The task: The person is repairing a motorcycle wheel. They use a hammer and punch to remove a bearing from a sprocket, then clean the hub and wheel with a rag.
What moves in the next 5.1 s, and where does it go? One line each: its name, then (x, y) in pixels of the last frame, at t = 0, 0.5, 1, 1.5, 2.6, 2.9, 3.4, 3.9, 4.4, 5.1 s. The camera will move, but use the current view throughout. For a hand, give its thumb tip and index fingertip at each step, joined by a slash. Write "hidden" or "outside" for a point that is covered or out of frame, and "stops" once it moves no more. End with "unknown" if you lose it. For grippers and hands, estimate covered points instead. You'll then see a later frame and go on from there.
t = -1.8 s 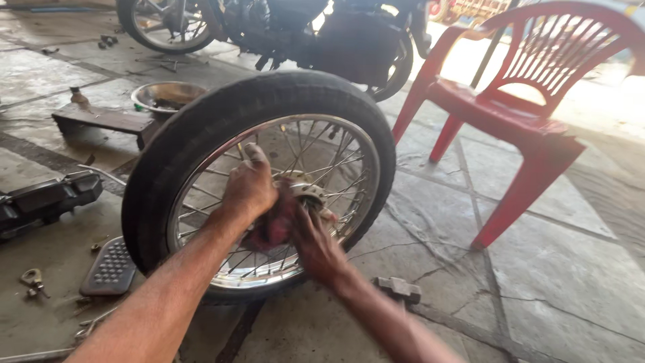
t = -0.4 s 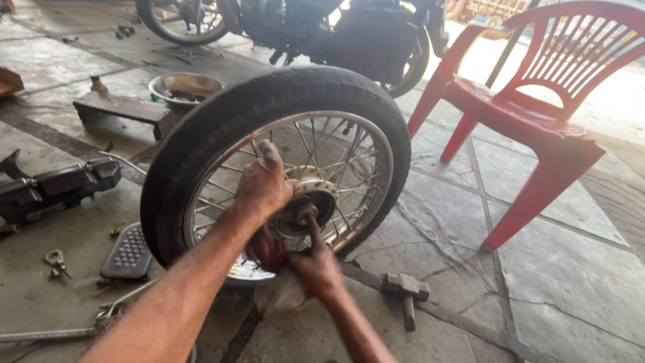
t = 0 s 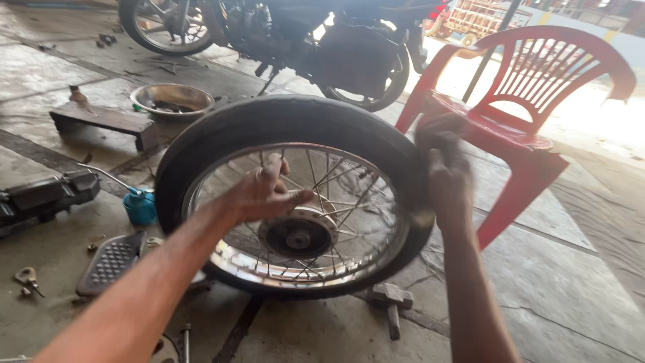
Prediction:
spoked motorcycle wheel with tyre: (295, 200) (263, 238) (284, 222) (291, 221) (281, 228) (285, 226) (281, 225) (276, 231) (285, 227) (302, 222)
dirty red and beige rag: (435, 151) (370, 242) (360, 235) (314, 303) (319, 268) (332, 281) (364, 340) (311, 264) (340, 287) (324, 282)
left hand: (307, 190)/(285, 169) (230, 127)/(247, 156) (310, 138)/(266, 110) (329, 144)/(291, 101) (327, 148)/(290, 99) (326, 148)/(285, 100) (309, 155)/(271, 104) (309, 157)/(274, 113) (313, 156)/(275, 115) (363, 142)/(329, 105)
right hand: (440, 155)/(438, 147) (372, 229)/(369, 214) (333, 257)/(331, 244) (318, 278)/(308, 279) (315, 257)/(317, 241) (320, 255)/(330, 245) (366, 290)/(346, 277) (313, 274)/(314, 255) (330, 262)/(326, 258) (322, 270)/(312, 258)

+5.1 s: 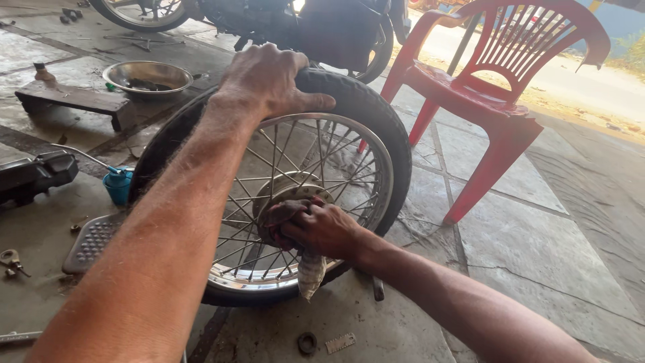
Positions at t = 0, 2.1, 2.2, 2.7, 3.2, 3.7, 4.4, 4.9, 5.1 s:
spoked motorcycle wheel with tyre: (276, 190) (262, 188) (264, 187) (288, 197) (301, 204) (310, 211) (275, 257) (271, 243) (267, 234)
dirty red and beige rag: (294, 237) outside stops
short sledge hammer: (378, 286) (378, 286) (378, 286) (378, 286) (378, 286) (378, 286) (378, 286) (386, 265) (398, 330)
small dark seal ring: (306, 344) (306, 344) (306, 344) (306, 344) (306, 344) (295, 321) (372, 327) hidden hidden
left hand: (332, 110)/(299, 75) (260, 85)/(237, 56) (258, 78)/(235, 46) (245, 247)/(260, 239) (316, 238)/(290, 187) (327, 227)/(313, 186) (212, 343)/(221, 284) (222, 320)/(222, 269) (230, 304)/(229, 261)
right hand: (299, 236)/(289, 225) (422, 186)/(420, 181) (413, 169)/(404, 163) (314, 174)/(365, 114) (374, 158)/(406, 155) (299, 340)/(293, 319) (366, 325)/(367, 313) (400, 313)/(405, 304) outside/(425, 350)

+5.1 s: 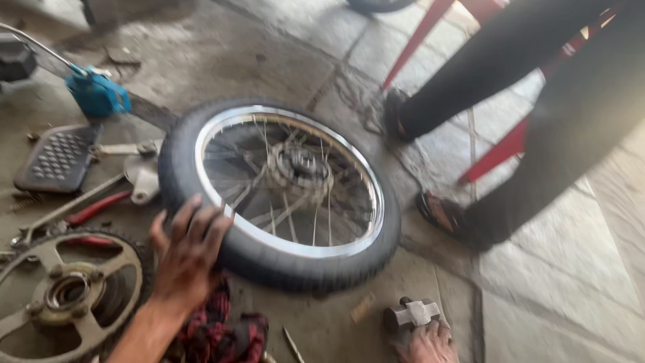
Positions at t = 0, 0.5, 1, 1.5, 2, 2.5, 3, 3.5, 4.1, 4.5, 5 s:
spoked motorcycle wheel with tyre: (282, 190) (299, 209) (300, 219) stops
dirty red and beige rag: (224, 331) (224, 331) (224, 331) (210, 341) (207, 280) (253, 269) (294, 282) (227, 296) (192, 263) (130, 235) (171, 236)
short sledge hammer: (413, 317) (418, 349) stops
toothed sprocket with hub: (66, 292) (66, 292) (66, 292) (66, 292) (66, 292) (75, 305) (31, 339) outside outside outside outside
silver drum brake plate: (144, 176) (144, 176) (151, 208) (106, 185) stops
left hand: (227, 264)/(231, 216) (246, 291)/(248, 239) outside/(158, 324) outside outside (83, 328)/(3, 293) outside outside/(70, 331) outside outside/(8, 245) outside/(31, 360)
right hand: (411, 347)/(426, 329) (319, 335)/(326, 322) outside (157, 346)/(163, 293) outside (132, 338)/(149, 300) (204, 354)/(206, 308) outside/(100, 355) (58, 362)/(18, 307) outside (110, 266)/(109, 255)

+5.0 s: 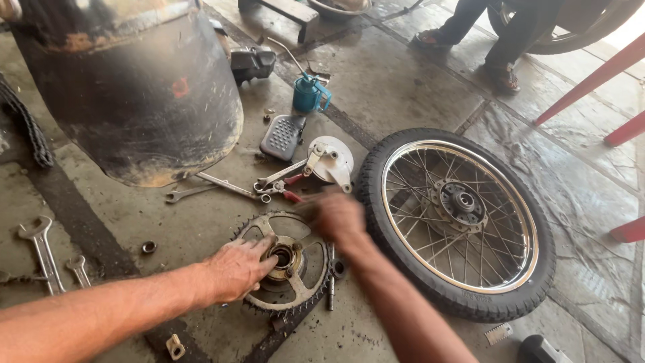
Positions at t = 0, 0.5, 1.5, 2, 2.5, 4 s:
dirty red and beige rag: (314, 212) (314, 254) (309, 227) (268, 260) (310, 277) (363, 295)
left hand: (258, 284)/(272, 258) (260, 246)/(262, 228) (234, 222)/(240, 220) (185, 234)/(197, 229) (197, 230)/(210, 226) (255, 258)/(259, 255)
right hand: (324, 212)/(321, 205) (322, 264)/(319, 238) (312, 230)/(314, 216) (278, 271)/(265, 254) (314, 283)/(302, 282) (391, 283)/(362, 272)

